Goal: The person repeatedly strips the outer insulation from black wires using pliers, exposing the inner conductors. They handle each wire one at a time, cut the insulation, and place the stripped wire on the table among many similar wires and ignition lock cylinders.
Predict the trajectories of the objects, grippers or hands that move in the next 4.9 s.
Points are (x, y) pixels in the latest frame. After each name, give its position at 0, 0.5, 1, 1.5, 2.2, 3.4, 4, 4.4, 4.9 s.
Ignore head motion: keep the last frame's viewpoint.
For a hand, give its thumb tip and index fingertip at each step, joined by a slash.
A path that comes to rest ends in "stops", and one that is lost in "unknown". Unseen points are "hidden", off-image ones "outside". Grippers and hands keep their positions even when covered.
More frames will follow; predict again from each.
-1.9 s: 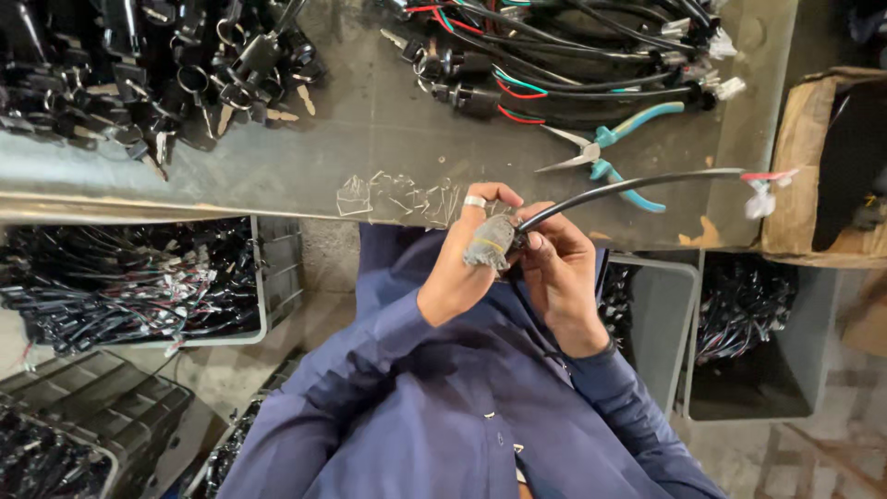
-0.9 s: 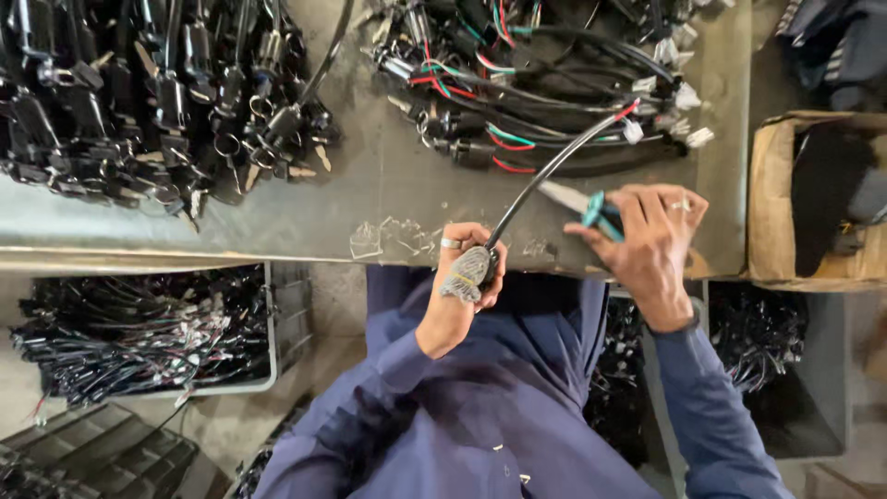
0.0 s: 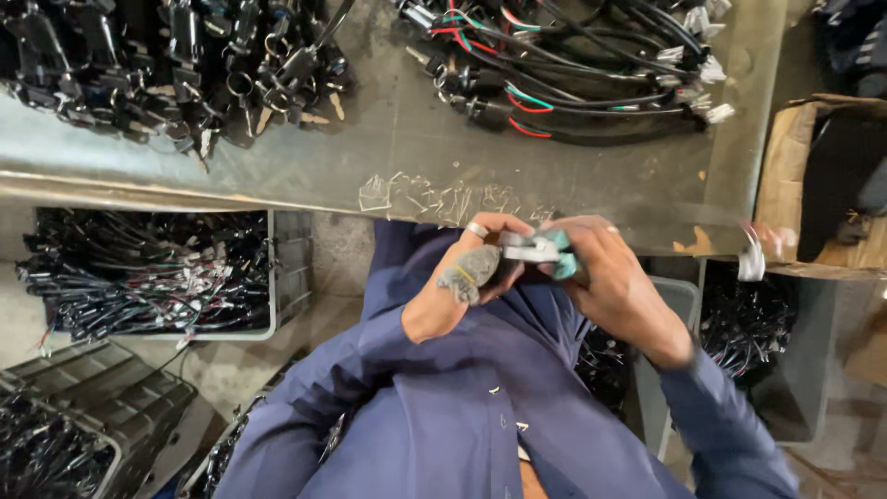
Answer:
teal-handled needle-nose pliers: (552, 254) (548, 265) (542, 266) (532, 273) (544, 280) (532, 261) (567, 183) (530, 202) (542, 145)
ignition lock with black cable: (582, 222) (540, 189) (542, 181) (537, 177) (574, 223) (542, 190) hidden hidden hidden
ignition lock with black cable: (559, 109) (559, 109) (559, 109) (559, 109) (559, 109) (559, 109) (559, 109) (559, 115) (593, 212)
left hand: (508, 261)/(523, 235) (509, 265)/(506, 251) (496, 272)/(488, 247) (480, 267)/(479, 227) (529, 291)/(543, 252) (499, 274)/(500, 206) (366, 77)/(363, 37) (479, 105)/(499, 90) (531, 207)/(546, 201)
right hand: (553, 272)/(553, 238) (567, 282)/(554, 253) (543, 282)/(543, 259) (526, 283)/(529, 266) (521, 285)/(514, 254) (528, 283)/(522, 259) (555, 214)/(579, 175) (546, 219)/(547, 179) (688, 137)/(636, 137)

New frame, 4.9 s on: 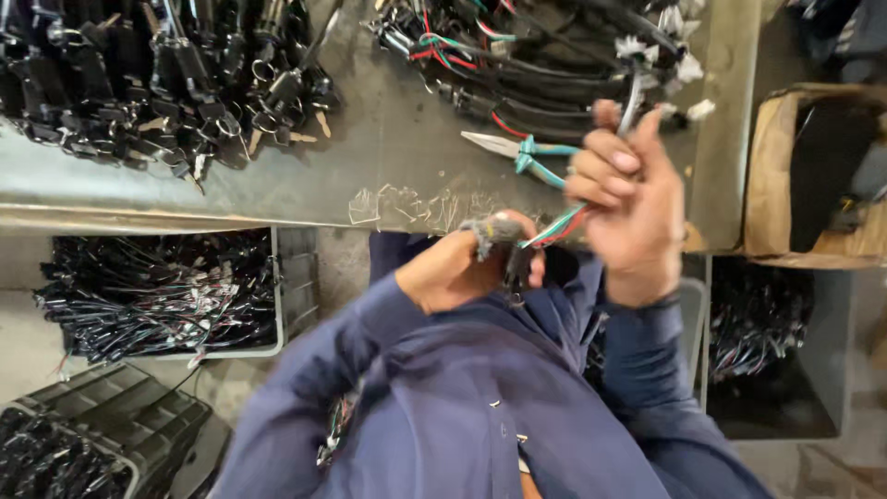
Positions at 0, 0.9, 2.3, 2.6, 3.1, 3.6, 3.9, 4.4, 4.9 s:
teal-handled needle-nose pliers: (525, 154) (525, 154) (525, 154) (525, 154) (525, 154) (562, 183) (531, 274) (550, 264) (537, 274)
ignition lock with black cable: (575, 215) (609, 258) (548, 191) (550, 180) (593, 184) (513, 140) (565, 190) (555, 184) (513, 181)
left hand: (512, 213)/(527, 206) (539, 293)/(545, 276) (500, 233)/(496, 209) (494, 231)/(500, 200) (526, 230)/(536, 218) (481, 223)/(476, 206) (500, 238)/(508, 221) (507, 273)/(513, 240) (493, 271)/(493, 254)
right hand: (664, 136)/(613, 139) (885, 150)/(798, 205) (524, 257)/(526, 227) (505, 274)/(508, 231) (537, 260)/(531, 239) (547, 207)/(573, 182) (535, 304)/(527, 253) (557, 287)/(546, 244) (551, 290)/(541, 258)

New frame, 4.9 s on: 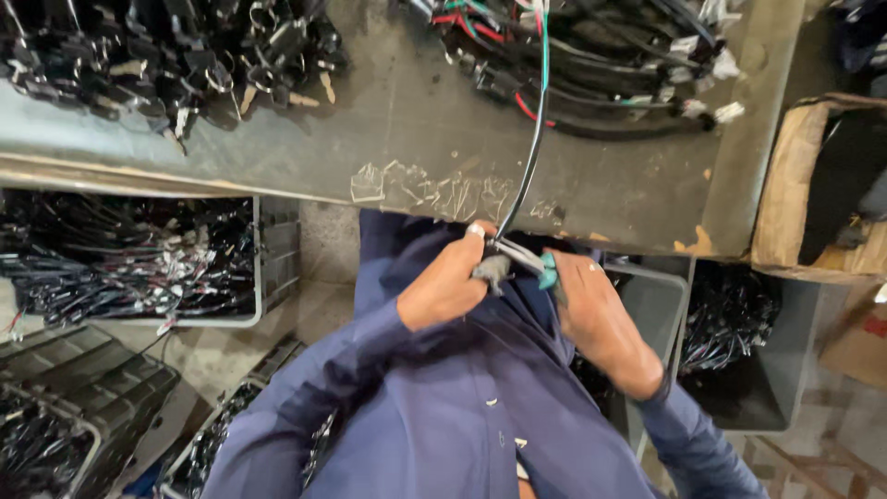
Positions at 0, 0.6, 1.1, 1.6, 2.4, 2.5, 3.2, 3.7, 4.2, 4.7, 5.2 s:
teal-handled needle-nose pliers: (545, 269) (526, 280) (513, 277) (509, 276) (518, 263) (516, 266) (548, 159) (578, 123) stops
ignition lock with black cable: (529, 169) (526, 173) (526, 171) (510, 167) (534, 180) (512, 159) hidden hidden hidden hidden hidden
ignition lock with black cable: hidden hidden hidden hidden (567, 127) (567, 127) (567, 127) (597, 188) (682, 262) (603, 241) (612, 252)
left hand: (499, 263)/(501, 245) (467, 267)/(472, 227) (471, 265)/(476, 230) (460, 280)/(461, 218) (492, 284)/(502, 232) (468, 274)/(471, 220) (435, 109)/(456, 56) (526, 224)/(559, 198) (567, 305)/(589, 280) (527, 273)/(535, 273) (527, 262)/(545, 234)
right hand: (556, 286)/(551, 253) (525, 291)/(532, 277) (503, 287)/(510, 268) (506, 302)/(496, 264) (506, 283)/(498, 255) (508, 286)/(507, 262) (553, 203)/(570, 156) (730, 126)/(668, 104) (866, 206)/(803, 245) (640, 226)/(603, 228) (563, 266)/(569, 250)

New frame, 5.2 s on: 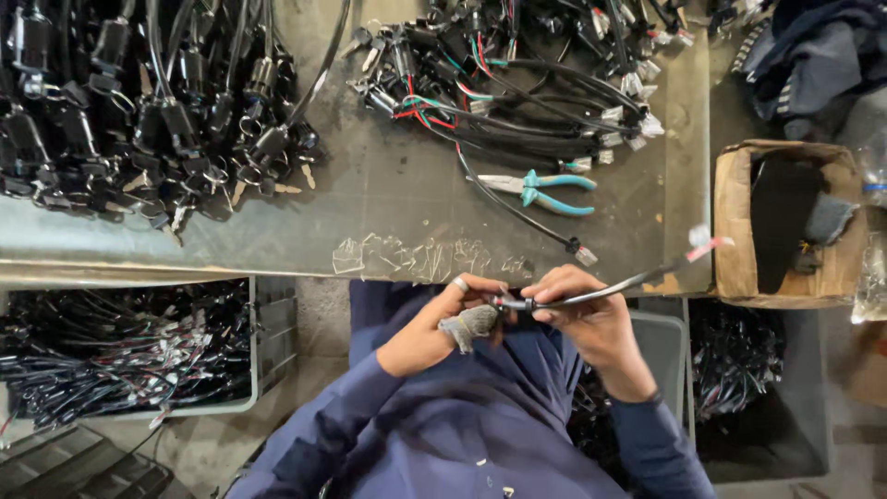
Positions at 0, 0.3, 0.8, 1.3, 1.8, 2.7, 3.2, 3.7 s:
teal-handled needle-nose pliers: (529, 189) (529, 189) (529, 189) (529, 189) (529, 189) (587, 198) (528, 322) (525, 316)
ignition lock with black cable: (575, 298) (559, 300) (557, 262) (531, 252) (560, 293) (495, 219) (547, 296) (500, 254)
left hand: (497, 315)/(512, 287) (485, 326)/(500, 282) (498, 303)/(492, 268) (490, 301)/(484, 263) (514, 330)/(514, 296) (448, 266)/(449, 264) (471, 287)/(498, 287) (474, 324)/(474, 290)
right hand: (532, 316)/(537, 300) (506, 308)/(513, 297) (511, 297)/(516, 272) (489, 334)/(488, 290) (519, 339)/(518, 321) (586, 225)/(604, 194) (533, 346)/(521, 303) (529, 338)/(515, 293)

